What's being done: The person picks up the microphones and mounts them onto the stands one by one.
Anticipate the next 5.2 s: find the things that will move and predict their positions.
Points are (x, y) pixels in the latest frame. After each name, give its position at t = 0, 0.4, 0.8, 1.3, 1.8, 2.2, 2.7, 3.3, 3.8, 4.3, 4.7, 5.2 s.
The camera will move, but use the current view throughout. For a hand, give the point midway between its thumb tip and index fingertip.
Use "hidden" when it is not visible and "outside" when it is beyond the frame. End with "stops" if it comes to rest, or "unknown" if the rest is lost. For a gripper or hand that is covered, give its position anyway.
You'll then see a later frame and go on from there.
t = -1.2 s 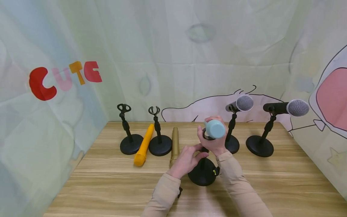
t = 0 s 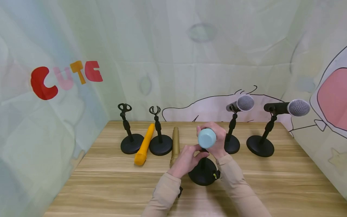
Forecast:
left hand: (202, 152) (201, 152) (201, 153) (202, 152) (201, 155) (201, 161) (200, 162) (200, 163) (197, 164) (197, 164) (196, 164) (199, 163)
right hand: (193, 128) (192, 130) (192, 131) (193, 132) (208, 135) (203, 144) (196, 148) stops

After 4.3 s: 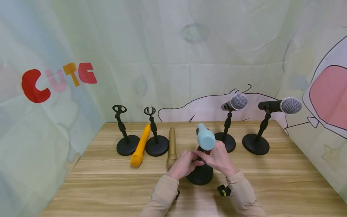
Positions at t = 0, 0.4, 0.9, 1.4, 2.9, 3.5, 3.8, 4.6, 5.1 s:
light blue microphone: (205, 137) (205, 137) (205, 137) (205, 137) (205, 137) (206, 136) (209, 123) (209, 113) (212, 112)
black microphone stand: (200, 166) (200, 166) (200, 166) (200, 166) (200, 166) (200, 161) (200, 157) stops
left hand: (193, 164) (192, 164) (195, 162) (196, 161) (195, 163) (196, 162) (196, 162) (198, 154) (198, 150)
right hand: (193, 149) (193, 150) (191, 149) (192, 149) (191, 149) (194, 139) (195, 130) (194, 123) (195, 121)

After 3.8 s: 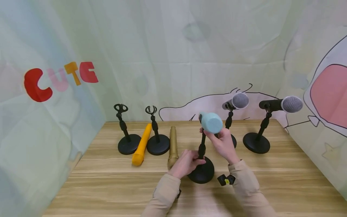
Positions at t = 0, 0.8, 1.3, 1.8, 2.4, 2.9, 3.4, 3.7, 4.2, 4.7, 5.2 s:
light blue microphone: (210, 122) (210, 112) (214, 111) (215, 111) (215, 110) (214, 110) stops
left hand: (197, 161) (199, 153) (199, 149) (198, 149) (198, 150) (197, 150) (197, 150) (197, 152) (195, 162) stops
right hand: (196, 129) (196, 122) (197, 120) (197, 121) (196, 121) (195, 121) (196, 123) (196, 137) (190, 149) stops

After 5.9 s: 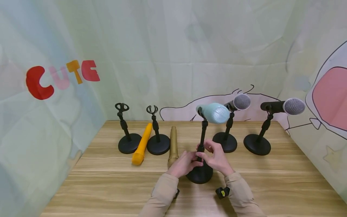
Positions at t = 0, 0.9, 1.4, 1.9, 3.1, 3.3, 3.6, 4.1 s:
light blue microphone: (214, 113) (214, 113) (214, 113) (211, 110) (203, 91) (203, 90) (202, 88) (202, 86)
black microphone stand: (200, 153) (200, 153) (200, 153) (199, 150) (197, 131) (196, 130) (196, 128) (196, 125)
left hand: (196, 162) (196, 161) (196, 161) (196, 158) (190, 139) (189, 137) (189, 135) (189, 132)
right hand: (191, 149) (190, 149) (194, 146) (208, 141) (211, 145) stops

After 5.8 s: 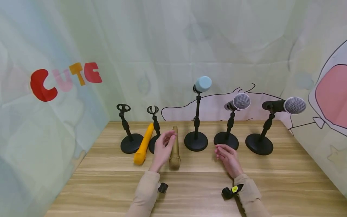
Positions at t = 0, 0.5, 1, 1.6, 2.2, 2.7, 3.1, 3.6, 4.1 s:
gold microphone: (175, 149) (175, 149) (175, 149) (170, 148) (172, 149) (185, 146) (191, 143) stops
black microphone stand: (158, 132) (158, 132) (158, 132) (158, 132) (158, 132) (158, 132) (158, 134) (158, 134) (164, 138)
left hand: (169, 133) (152, 132) (150, 131) (149, 131) (149, 132) (149, 134) (151, 133) (152, 133) (157, 132)
right hand: (209, 146) (207, 146) (179, 147) (169, 153) (170, 152) (179, 145) (184, 142) stops

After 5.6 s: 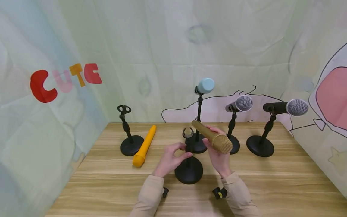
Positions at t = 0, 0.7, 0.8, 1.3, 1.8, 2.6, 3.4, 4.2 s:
black microphone stand: (189, 159) (202, 166) (202, 166) (204, 167) stops
left hand: (184, 151) (198, 157) (199, 157) (201, 158) stops

